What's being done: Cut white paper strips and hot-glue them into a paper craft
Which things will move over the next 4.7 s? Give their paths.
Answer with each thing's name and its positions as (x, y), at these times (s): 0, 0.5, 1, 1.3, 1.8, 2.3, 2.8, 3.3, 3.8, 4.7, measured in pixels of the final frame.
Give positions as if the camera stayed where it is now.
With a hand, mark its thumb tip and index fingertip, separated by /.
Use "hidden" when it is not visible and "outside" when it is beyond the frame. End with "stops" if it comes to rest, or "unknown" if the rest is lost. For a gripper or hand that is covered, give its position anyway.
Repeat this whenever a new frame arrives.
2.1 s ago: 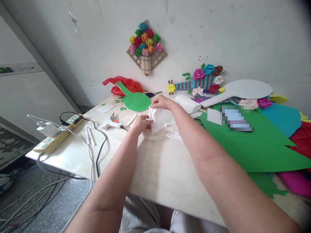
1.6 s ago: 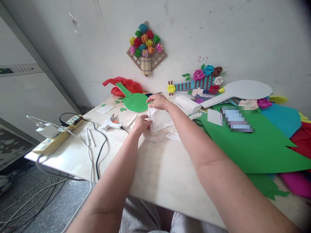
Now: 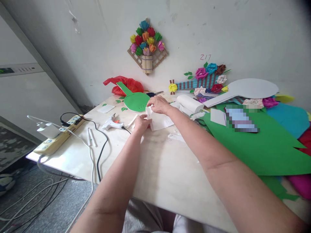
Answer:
white tissue paper sheet: (159, 120) (157, 110) (161, 111) (162, 111) (164, 113) (169, 112) stops
left hand: (151, 120)/(150, 116) (150, 119)/(148, 116) (151, 114)/(149, 112) (155, 115)/(154, 113) (162, 117)/(159, 115) (162, 115)/(163, 115) (159, 115)/(159, 115) (157, 113)/(158, 114) (159, 115)/(159, 113) (163, 114)/(161, 116)
right hand: (153, 107)/(147, 107) (154, 124)/(154, 127) (160, 129)/(156, 123) (161, 125)/(163, 117) (169, 121)/(166, 124) (171, 120)/(173, 120) (171, 121)/(173, 120) (172, 120)/(173, 120) (174, 120)/(176, 120) (177, 118)/(178, 119)

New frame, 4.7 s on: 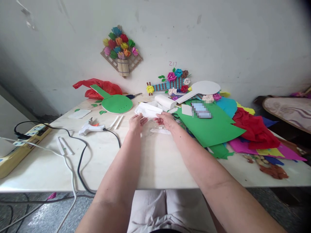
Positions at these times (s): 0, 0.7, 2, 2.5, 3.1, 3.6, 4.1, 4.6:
white tissue paper sheet: (148, 111) (148, 111) (145, 108) (147, 108) (147, 104) (143, 108) stops
white hot glue gun: (91, 128) (91, 128) hidden hidden (122, 129) (158, 107) (160, 109) (155, 115)
left hand: (143, 113)/(141, 114) (143, 112)/(141, 115) (136, 101)/(136, 100) (137, 99)/(138, 98) (135, 96)/(137, 96) (137, 108)/(136, 107) (140, 112)/(139, 114) (138, 110)/(138, 113)

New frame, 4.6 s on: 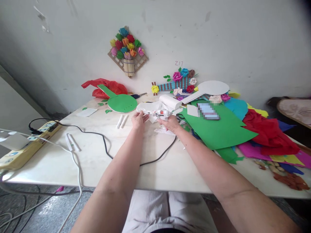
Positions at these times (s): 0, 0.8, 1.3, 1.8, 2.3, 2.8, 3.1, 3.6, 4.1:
white hot glue gun: (160, 115) (160, 114) (161, 114) (163, 113) (164, 112) (163, 113) (154, 125) (160, 116) (144, 131)
left hand: (143, 110)/(143, 112) (145, 110)/(144, 112) (143, 109)/(142, 112) (140, 110)/(140, 112) (139, 111)/(139, 112) (138, 111)/(137, 111) (138, 109)/(137, 110) (139, 110)/(138, 110) (137, 107)/(137, 108)
right hand: (158, 120)/(158, 119) (157, 120)/(159, 118) (158, 120)/(160, 117) (159, 119)/(161, 118) (162, 119)/(163, 118) (160, 121)/(160, 121) (157, 129)/(158, 126) (160, 121)/(161, 120) (150, 134)/(148, 129)

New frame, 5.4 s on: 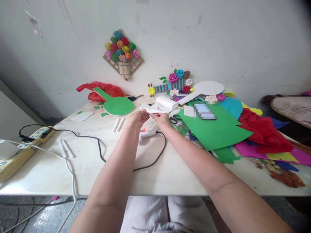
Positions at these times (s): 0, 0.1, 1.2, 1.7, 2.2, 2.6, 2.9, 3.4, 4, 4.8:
left hand: (146, 111)/(147, 110) (147, 111)/(147, 109) (148, 111)/(149, 109) (147, 111)/(148, 109) (146, 111)/(147, 109) (146, 111)/(147, 109) (146, 110)/(147, 109) (146, 106)/(144, 109) (144, 108)/(144, 109) (138, 102)/(146, 107)
right hand: (150, 113)/(150, 113) (151, 113)/(151, 112) (152, 112)/(152, 114) (152, 112)/(152, 114) (154, 115)/(152, 115) (154, 113)/(153, 114) (154, 113)/(153, 115) (157, 110)/(155, 113) stops

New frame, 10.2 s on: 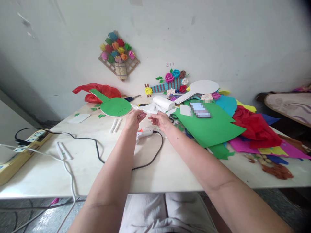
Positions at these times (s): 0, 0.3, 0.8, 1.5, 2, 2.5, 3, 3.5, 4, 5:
left hand: (142, 111)/(140, 110) (143, 111)/(140, 111) (142, 111)/(140, 111) (142, 111)/(140, 110) (142, 111)/(140, 110) (142, 111)/(138, 111) (139, 112)/(138, 112) (138, 110)/(136, 111) (136, 109)/(134, 112) (133, 109)/(134, 110)

